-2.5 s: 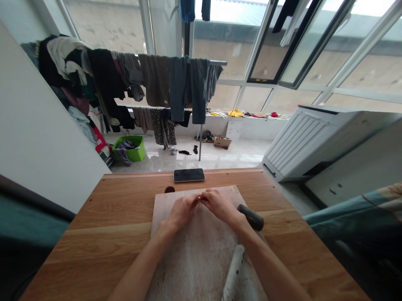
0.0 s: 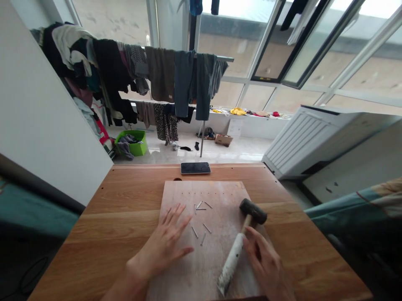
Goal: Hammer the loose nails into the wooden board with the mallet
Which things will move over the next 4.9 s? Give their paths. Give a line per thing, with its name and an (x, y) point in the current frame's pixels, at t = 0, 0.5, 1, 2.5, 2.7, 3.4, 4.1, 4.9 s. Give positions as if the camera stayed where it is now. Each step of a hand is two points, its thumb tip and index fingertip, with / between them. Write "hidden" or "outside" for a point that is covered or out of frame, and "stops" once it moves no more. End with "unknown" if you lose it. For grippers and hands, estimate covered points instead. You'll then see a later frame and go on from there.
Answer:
mallet with white handle: (240, 238) (246, 241) (258, 228) (252, 219) (251, 219) (249, 212) (256, 210) (255, 219)
metal nail: hidden hidden hidden hidden (244, 232) (233, 186) (233, 190) (233, 190)
left hand: (189, 246)/(193, 217) (224, 228)/(240, 220) (200, 235)/(204, 233) (231, 244)/(228, 247) (232, 239)/(232, 241) (228, 187)/(232, 183) (230, 189)/(231, 188) (230, 189)/(231, 190)
right hand: (247, 241)/(246, 229) (244, 236)/(240, 232) (253, 224)/(253, 207) (241, 199)/(238, 196) (241, 199)/(238, 196) (238, 192)/(237, 190) (250, 188)/(243, 188) (245, 197)/(240, 196)

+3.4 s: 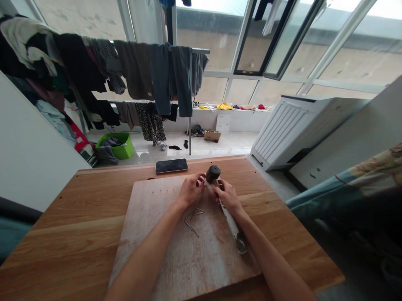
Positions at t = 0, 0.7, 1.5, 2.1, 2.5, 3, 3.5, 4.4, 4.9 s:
metal nail: hidden hidden hidden (203, 208) (197, 179) (199, 184) stops
metal nail: hidden hidden hidden hidden hidden hidden hidden (202, 216) (189, 183)
left hand: (205, 184)/(208, 179) (207, 185)/(208, 184) (207, 185)/(208, 186) (200, 213)/(199, 210) (197, 181)/(198, 179) (198, 184)/(200, 183) (196, 188)/(202, 178) (204, 216)/(203, 214) (187, 187)/(189, 188)
right hand: (213, 187)/(213, 186) (223, 183)/(219, 182) (218, 192)/(214, 192) (218, 189)/(217, 192) (220, 187)/(217, 188) (221, 187)/(216, 184) (211, 194)/(206, 189) (221, 186)/(219, 186) (220, 186)/(217, 184)

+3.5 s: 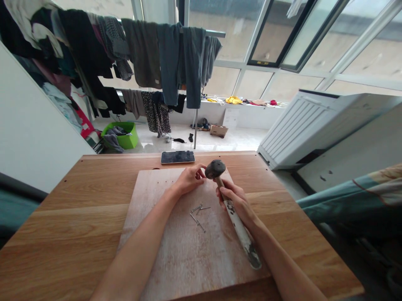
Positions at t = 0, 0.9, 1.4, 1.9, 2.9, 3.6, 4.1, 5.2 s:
mallet with white handle: (231, 210) (237, 203) (236, 203) (236, 203) (214, 214) (219, 214) (220, 212) (207, 212)
metal nail: hidden (210, 210) (196, 175) (197, 180) (194, 178) stops
metal nail: hidden hidden hidden hidden hidden hidden (202, 208) (188, 178)
left hand: (202, 181)/(209, 171) (210, 210)/(210, 208) (193, 179)/(195, 180) (194, 180)/(197, 183) (196, 181)/(199, 182) (201, 201)/(197, 195) (198, 209)/(203, 213) (188, 180)/(191, 173)
right hand: (220, 188)/(214, 182) (231, 181)/(228, 180) (230, 181)/(226, 179) (230, 181)/(226, 179) (205, 188)/(204, 191) (211, 186)/(209, 189) (213, 186)/(212, 188) (198, 185)/(197, 186)

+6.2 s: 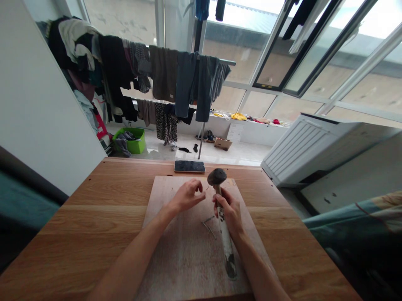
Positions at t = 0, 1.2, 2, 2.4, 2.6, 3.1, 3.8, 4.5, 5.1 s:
mallet with white handle: (222, 218) (224, 219) (208, 221) (212, 221) (224, 214) (224, 214) (219, 217) (203, 216) (207, 219)
metal nail: hidden hidden hidden hidden hidden (198, 204) (185, 186) stops
left hand: (204, 195)/(202, 194) (193, 185)/(195, 185) (192, 187)/(196, 182) (194, 188)/(195, 181) (203, 202)/(201, 198) (193, 205)/(195, 207) (181, 188)/(184, 192) (186, 188)/(187, 189) (188, 189)/(187, 186)
right hand: (215, 193)/(214, 196) (218, 194)/(216, 195) (203, 198)/(198, 195) (206, 196)/(201, 194) (221, 190)/(215, 190) (221, 190)/(216, 190) (215, 192)/(212, 194) (196, 192)/(193, 189) (201, 194)/(196, 190)

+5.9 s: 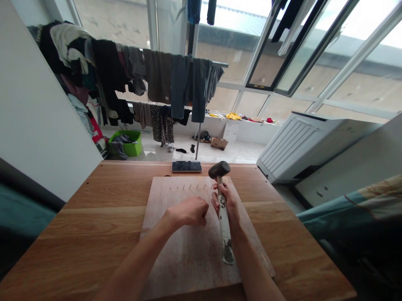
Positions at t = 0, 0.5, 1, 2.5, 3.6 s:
mallet with white handle: (224, 209) (219, 209) (217, 211) (215, 207) (207, 212)
metal nail: (205, 220) (178, 182) (178, 186) hidden (177, 188)
metal nail: hidden (198, 218) (198, 218) (198, 218) (171, 186)
left hand: (201, 220)/(202, 222) (179, 181)/(182, 178) (180, 186)/(179, 184) (190, 204)/(189, 202) (172, 185)/(172, 184)
right hand: (221, 184)/(217, 183) (215, 185)/(212, 183) (212, 187)/(209, 184) (213, 185)/(209, 184) (204, 191)/(202, 188)

